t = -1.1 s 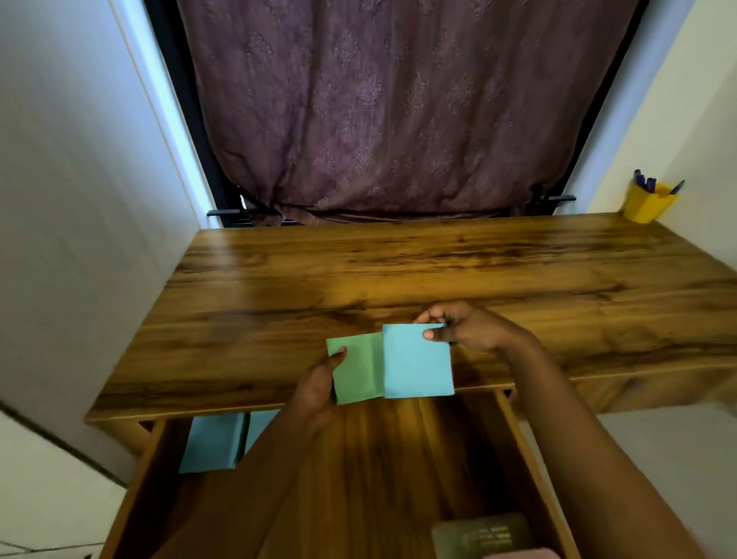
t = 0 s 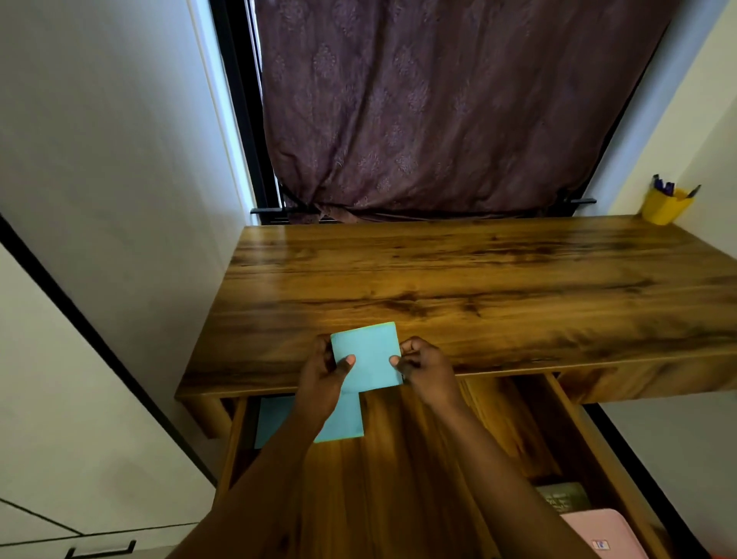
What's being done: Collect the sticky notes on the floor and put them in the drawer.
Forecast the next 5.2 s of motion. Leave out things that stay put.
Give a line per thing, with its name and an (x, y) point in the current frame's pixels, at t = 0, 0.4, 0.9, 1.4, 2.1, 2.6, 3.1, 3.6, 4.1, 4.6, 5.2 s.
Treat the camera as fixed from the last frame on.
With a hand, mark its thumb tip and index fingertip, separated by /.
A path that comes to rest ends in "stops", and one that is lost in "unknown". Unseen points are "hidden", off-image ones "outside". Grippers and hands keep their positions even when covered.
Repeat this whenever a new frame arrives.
stack of blue and green sticky notes: (367, 357) (371, 331) (371, 328) (330, 409) (295, 498) (277, 495) (268, 498) (279, 506) (279, 506) (279, 506) hidden
wooden desk drawer: (409, 490) (409, 490) (409, 490) (409, 490) (409, 490) (409, 490) (409, 490) (424, 508) (415, 490) (402, 431) (398, 403)
left hand: (352, 354)/(343, 339) (352, 336)/(348, 332) (346, 332)/(346, 327) (301, 418)/(297, 410) (260, 498)/(253, 469) (244, 556)/(211, 502) (248, 554)/(213, 505) outside outside/(349, 544) (369, 461)/(344, 411) (377, 409)/(371, 345)
right hand: (391, 358)/(392, 355) (388, 338)/(389, 337) (392, 330)/(390, 331) (358, 415)/(362, 411) (328, 494)/(330, 490) (306, 499)/(314, 493) (296, 494)/(304, 492) outside outside/(466, 529) (436, 462)/(438, 406) (429, 404)/(432, 344)

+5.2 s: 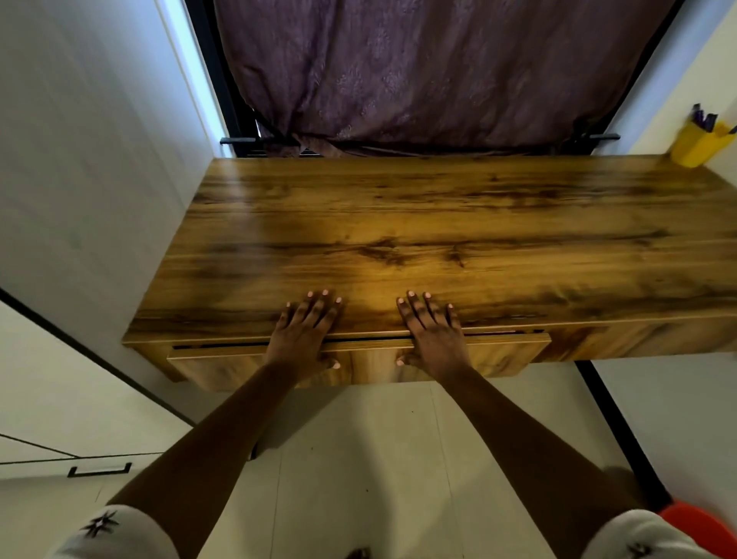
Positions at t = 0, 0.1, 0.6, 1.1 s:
left hand: (340, 361)/(336, 295) (339, 356)/(337, 296) (335, 354)/(337, 303) (374, 338)/(348, 294)
right hand: (396, 358)/(404, 296) (397, 355)/(402, 298) (403, 360)/(404, 309) (403, 335)/(403, 299)

